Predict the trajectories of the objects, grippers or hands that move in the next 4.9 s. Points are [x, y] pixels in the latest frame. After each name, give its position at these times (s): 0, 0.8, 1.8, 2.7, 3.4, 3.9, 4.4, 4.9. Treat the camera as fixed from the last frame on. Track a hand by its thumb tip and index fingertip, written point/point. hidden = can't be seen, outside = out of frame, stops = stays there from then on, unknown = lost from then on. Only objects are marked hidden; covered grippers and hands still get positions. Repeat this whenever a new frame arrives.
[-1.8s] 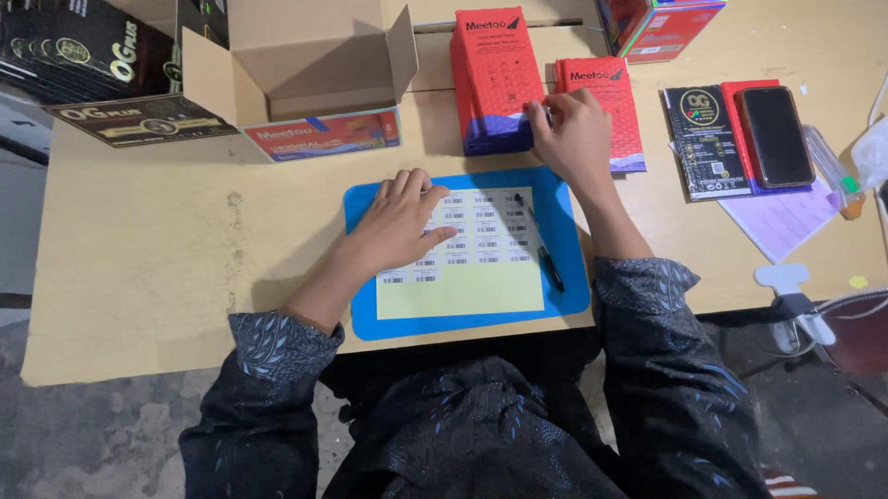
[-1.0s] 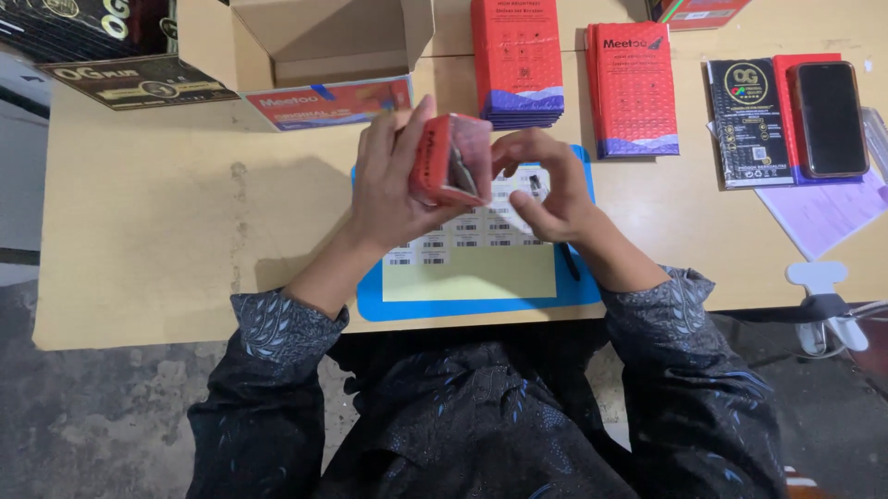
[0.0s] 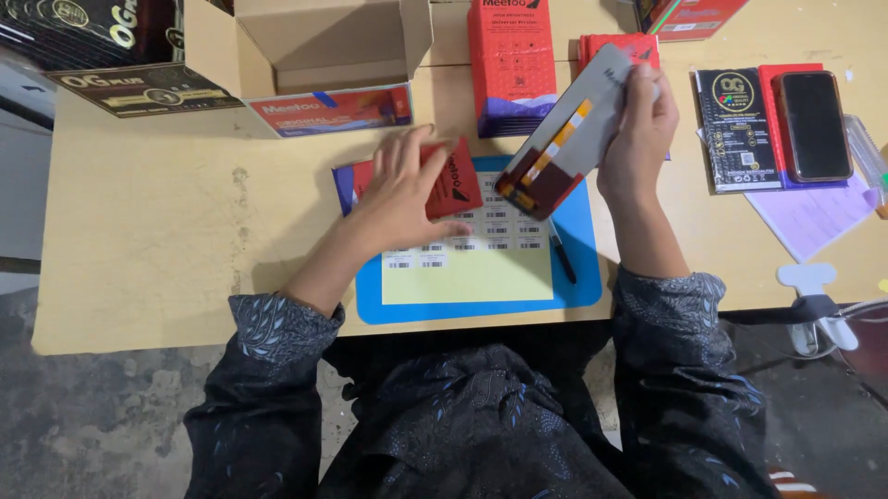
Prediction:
phone screen with ribbon cable: [572, 132] [485, 189] [485, 112] [583, 61] [532, 74] [479, 124] [449, 140] [461, 109]
left hand: [476, 232]/[453, 142] [480, 206]/[481, 180] [477, 207]/[476, 212] [495, 229]/[497, 184] [492, 269]/[502, 238] [476, 201]/[498, 191] [385, 145]/[383, 134] [415, 138]/[391, 109]
right hand: [646, 67]/[627, 93] [500, 179]/[490, 173] [493, 159]/[486, 143] [587, 97]/[579, 93] [530, 121]/[526, 107] [499, 153]/[488, 153] [492, 160]/[517, 131] [540, 111]/[540, 111]

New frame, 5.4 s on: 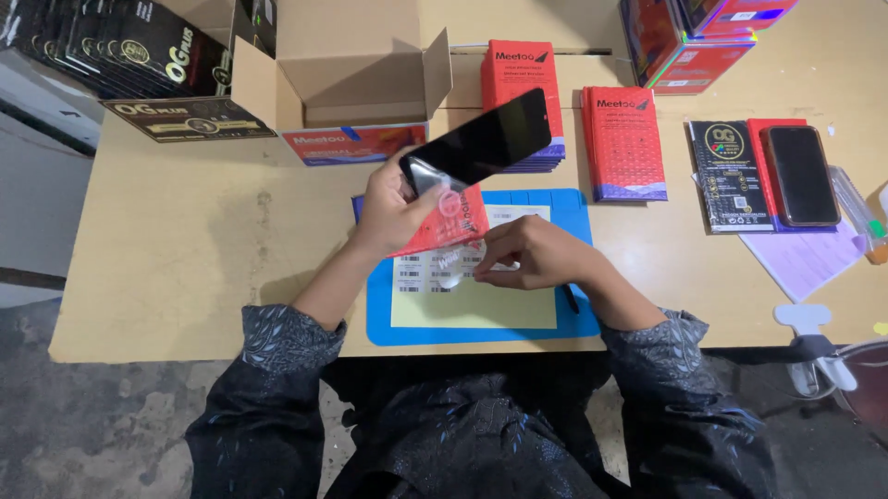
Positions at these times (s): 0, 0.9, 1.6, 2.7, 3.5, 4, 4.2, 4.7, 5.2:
phone screen with ribbon cable: [476, 146] [486, 143] [479, 144] [486, 214] [483, 157] [499, 157] [507, 163] [503, 164] [534, 215]
left hand: [446, 188]/[436, 151] [448, 212]/[442, 158] [443, 206]/[441, 147] [436, 175]/[462, 192] [424, 162]/[453, 152] [448, 188]/[463, 162] [453, 192]/[473, 166] [432, 178]/[460, 160] [466, 214]/[503, 220]
right hand: [479, 276]/[478, 275] [572, 194]/[583, 185] [560, 207]/[570, 195] [570, 176]/[570, 180] [570, 152]/[573, 136] [494, 201]/[483, 179] [541, 162]/[531, 142] [587, 154]/[598, 109] [554, 189]/[575, 191]

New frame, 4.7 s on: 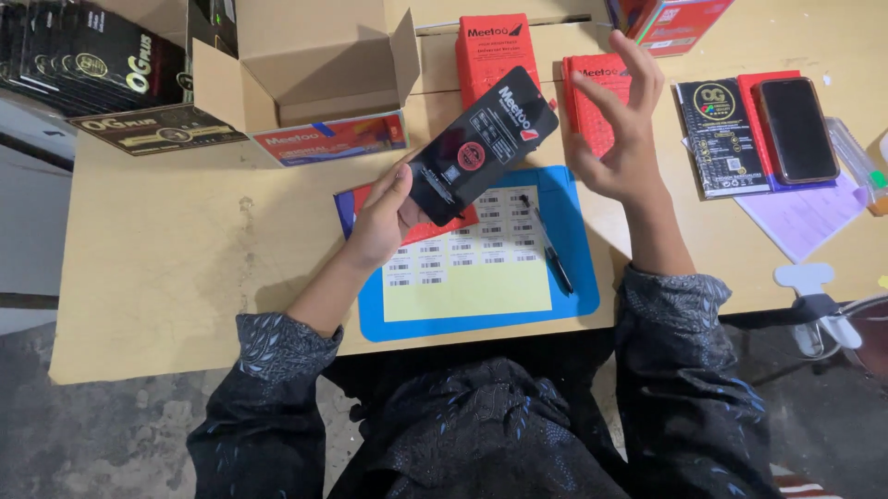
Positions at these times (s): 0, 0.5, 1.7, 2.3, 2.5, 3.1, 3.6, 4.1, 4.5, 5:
phone screen with ribbon cable: [481, 146] [517, 197] [469, 133] [477, 121] [502, 107] [522, 93] [500, 105] [456, 145] [430, 140] [428, 141]
left hand: [408, 168]/[437, 145] [446, 201]/[486, 205] [471, 214]/[486, 222] [474, 215]/[477, 217] [470, 215]/[487, 195] [493, 288]/[501, 259] [490, 292]/[488, 252] [435, 190]/[448, 170] [408, 179]/[420, 159] [406, 175]/[418, 174]
right hand: [567, 127]/[573, 79] [535, 167]/[558, 168] [494, 178]/[481, 163] [485, 186]/[481, 154] [513, 166]/[510, 139] [537, 137]/[527, 118] [517, 151]/[505, 134] [476, 232]/[470, 186] [442, 280]/[448, 275] [439, 279]/[455, 272]

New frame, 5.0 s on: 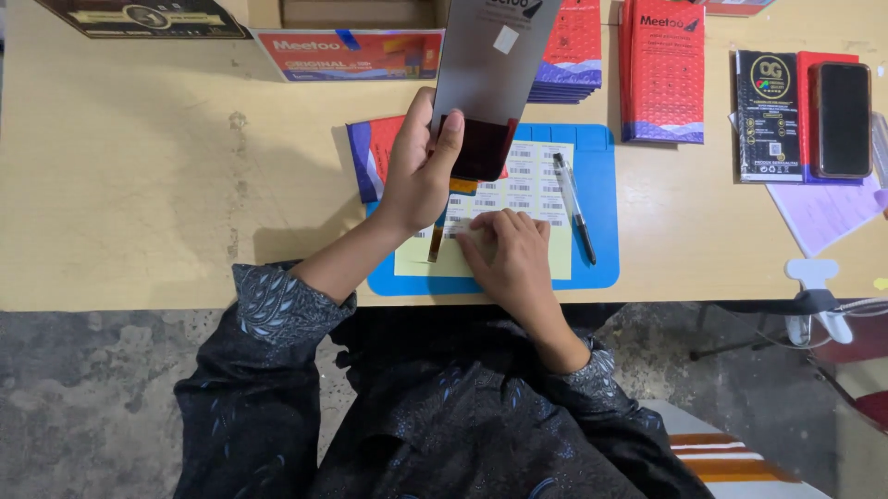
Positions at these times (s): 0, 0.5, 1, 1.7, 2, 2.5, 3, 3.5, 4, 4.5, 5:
phone screen with ribbon cable: [491, 73] [496, 79] [498, 84] [528, 121] [534, 126] [547, 142] [548, 183] [506, 230] [493, 230] stops
clear and black pen: [574, 208] [574, 208] [574, 208] [574, 208] [574, 208] [574, 208] [574, 208] [601, 211] [576, 275] [580, 273] [582, 271]
white barcode sticker: [452, 233] [452, 233] [482, 271] [528, 121] [533, 124] [544, 140] [551, 173] [504, 223] [492, 226] stops
left hand: [460, 114]/[468, 114] [461, 122]/[470, 112] [459, 138]/[472, 117] [492, 169]/[500, 123] [496, 164]/[512, 129] [513, 177]/[528, 157] [511, 219]/[525, 182] [510, 250]/[489, 215] [495, 250]/[474, 207] stops
right hand: [460, 236]/[477, 231] [458, 240]/[467, 228] [488, 274]/[499, 264] [537, 124]/[554, 123] [541, 121]/[620, 86] [505, 152]/[563, 83] [622, 192]/[623, 124] [582, 240]/[598, 226] [514, 231]/[538, 242] [527, 219]/[537, 246] [529, 215]/[535, 245]

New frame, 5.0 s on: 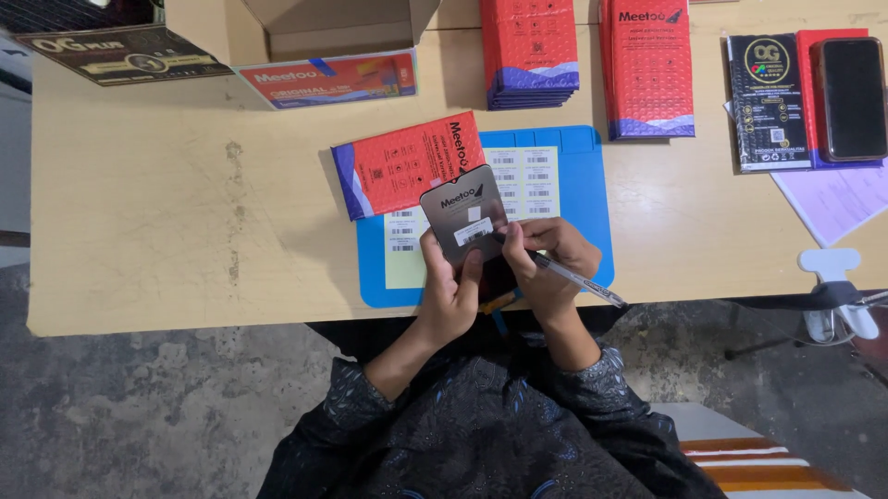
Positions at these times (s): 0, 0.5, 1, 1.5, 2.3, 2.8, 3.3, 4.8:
red Meetoo pouch: [408, 165] [408, 165] [408, 165] [408, 165] [408, 165] [435, 161] [446, 128] [670, 38]
phone screen with ribbon cable: [472, 233] [472, 233] [472, 233] [471, 237] [507, 209] [591, 76] [591, 20] hidden
clear and black pen: [566, 273] [565, 273] [564, 274] [601, 268] [583, 232] stops
white barcode sticker: [473, 231] [473, 232] [473, 232] [471, 233] [504, 207] [600, 52] [615, 6] hidden
left hand: [480, 255]/[457, 217] [478, 253]/[453, 215] [478, 253]/[456, 216] [474, 252]/[451, 213] [509, 234]/[497, 179] [486, 198]/[431, 144] [490, 163]/[461, 80] [462, 134]/[471, 81]
right hand: [510, 220]/[519, 249] [514, 220]/[522, 249] [511, 222]/[519, 247] [555, 213]/[556, 242] [591, 172]/[563, 105] [638, 27]/outside [650, 26]/outside [714, 43]/[705, 31]

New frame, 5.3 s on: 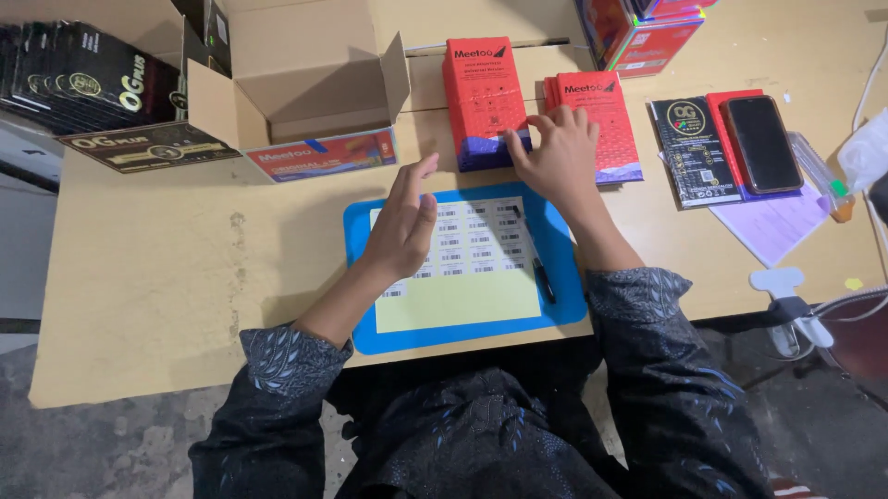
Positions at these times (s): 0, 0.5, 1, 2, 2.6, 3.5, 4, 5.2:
red Meetoo pouch: [488, 94] [435, 123] [426, 192] [393, 210] stops
phone screen with ribbon cable: hidden hidden hidden [496, 193] [468, 167] [468, 148] [486, 127] [489, 126]
left hand: [430, 197]/[440, 159] [433, 213]/[373, 129] [463, 223]/[439, 151] [462, 222]/[467, 217] [466, 232]/[468, 214] [466, 219]/[475, 234] [469, 224]/[473, 222] [476, 261]/[481, 242]
right hand: [507, 132]/[529, 123] [498, 174]/[494, 154] [479, 202]/[475, 189] [529, 142]/[520, 157] [486, 198]/[482, 192] [485, 176]/[477, 183] [491, 178]/[483, 168] [499, 164]/[491, 162]

